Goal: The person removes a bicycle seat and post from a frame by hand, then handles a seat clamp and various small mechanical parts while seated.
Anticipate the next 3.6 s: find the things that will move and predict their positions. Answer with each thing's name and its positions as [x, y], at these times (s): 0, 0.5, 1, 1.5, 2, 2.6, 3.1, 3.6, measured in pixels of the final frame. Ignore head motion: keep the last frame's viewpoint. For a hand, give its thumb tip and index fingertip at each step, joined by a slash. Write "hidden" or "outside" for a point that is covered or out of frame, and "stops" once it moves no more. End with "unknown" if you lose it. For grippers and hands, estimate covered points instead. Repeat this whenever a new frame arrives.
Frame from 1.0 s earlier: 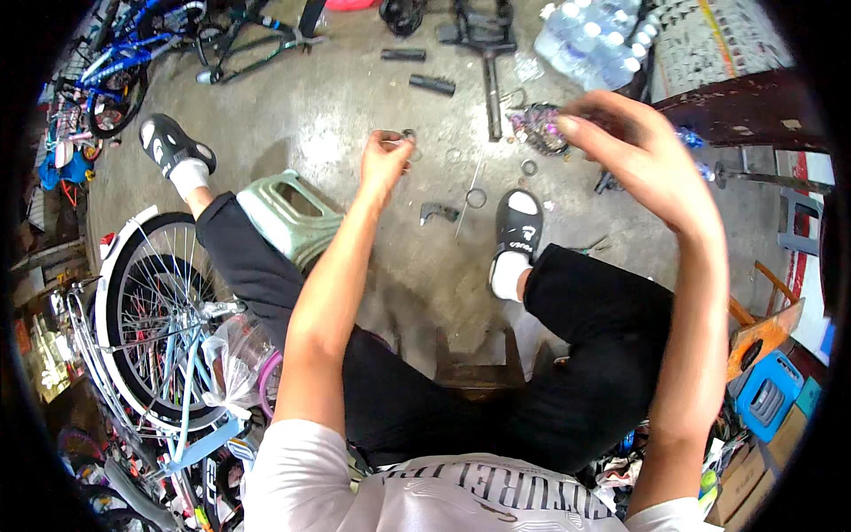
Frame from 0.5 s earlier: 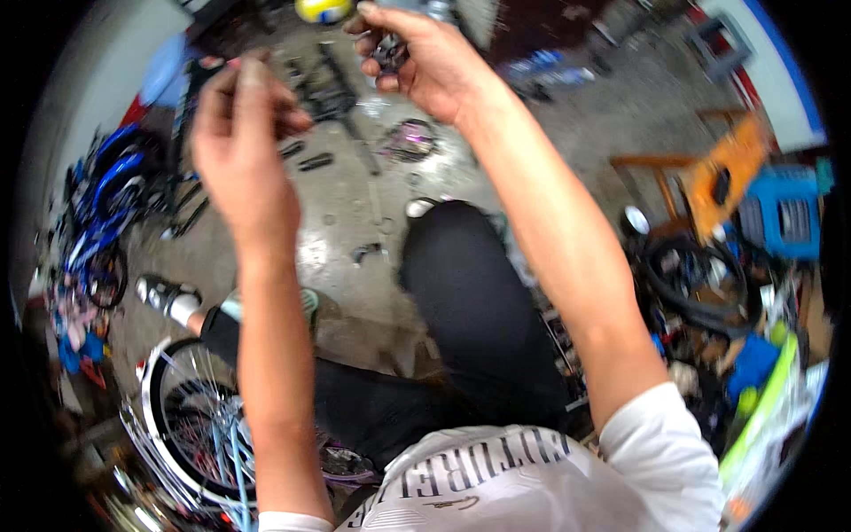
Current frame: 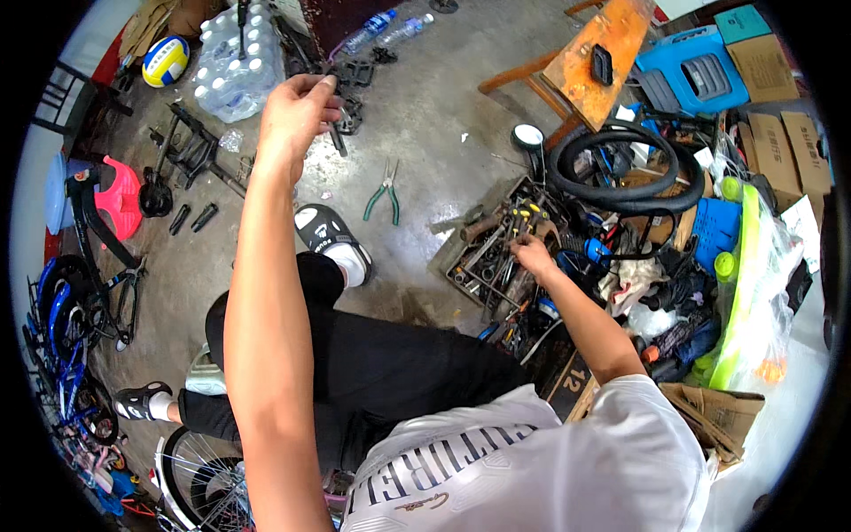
black pedal with crank arm: [348, 114] [348, 114] [348, 114] [348, 114] [348, 114] [348, 114] [324, 94] [347, 101]
tiny metal piece: [330, 85] [338, 93] [257, 96] [179, 144] [251, 258] [304, 320] [321, 327] [315, 327]
left hand: [332, 70]/[332, 79] [337, 97]/[328, 92] [261, 93]/[258, 91] [175, 149]/[175, 136] [169, 345]/[172, 339] [300, 316]/[304, 313] [315, 324]/[320, 322] [311, 321]/[317, 321]
right hand: [509, 242]/[510, 242] [497, 278]/[500, 261] [503, 273]/[507, 264] [493, 278]/[494, 272] [477, 260]/[479, 249] [315, 127]/[318, 116] [310, 101]/[320, 85] [382, 65]/[389, 53]

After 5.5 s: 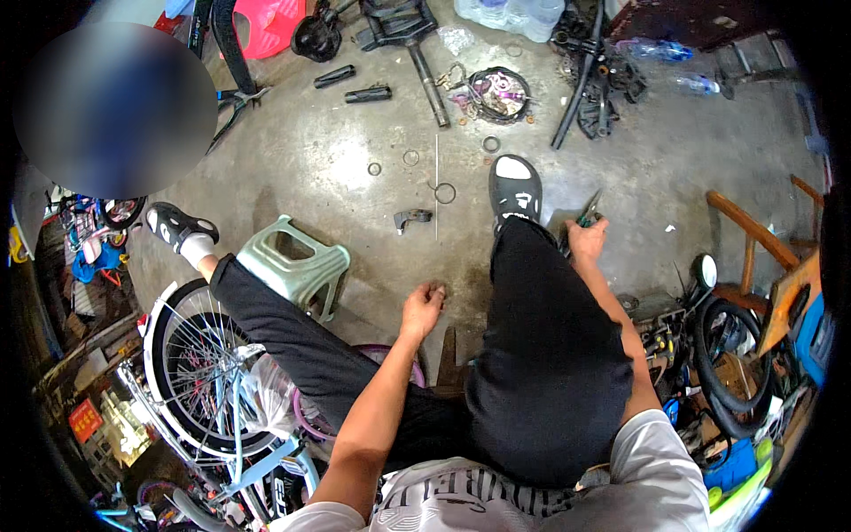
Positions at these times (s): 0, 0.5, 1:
green-handled pliers: [585, 217] [651, 361] hidden
left hand: [439, 289]/[437, 286] [419, 286]/[426, 284] [435, 283]/[437, 280]
right hand: [571, 224]/[599, 218] [630, 360]/[656, 359] [684, 297]/[688, 287]

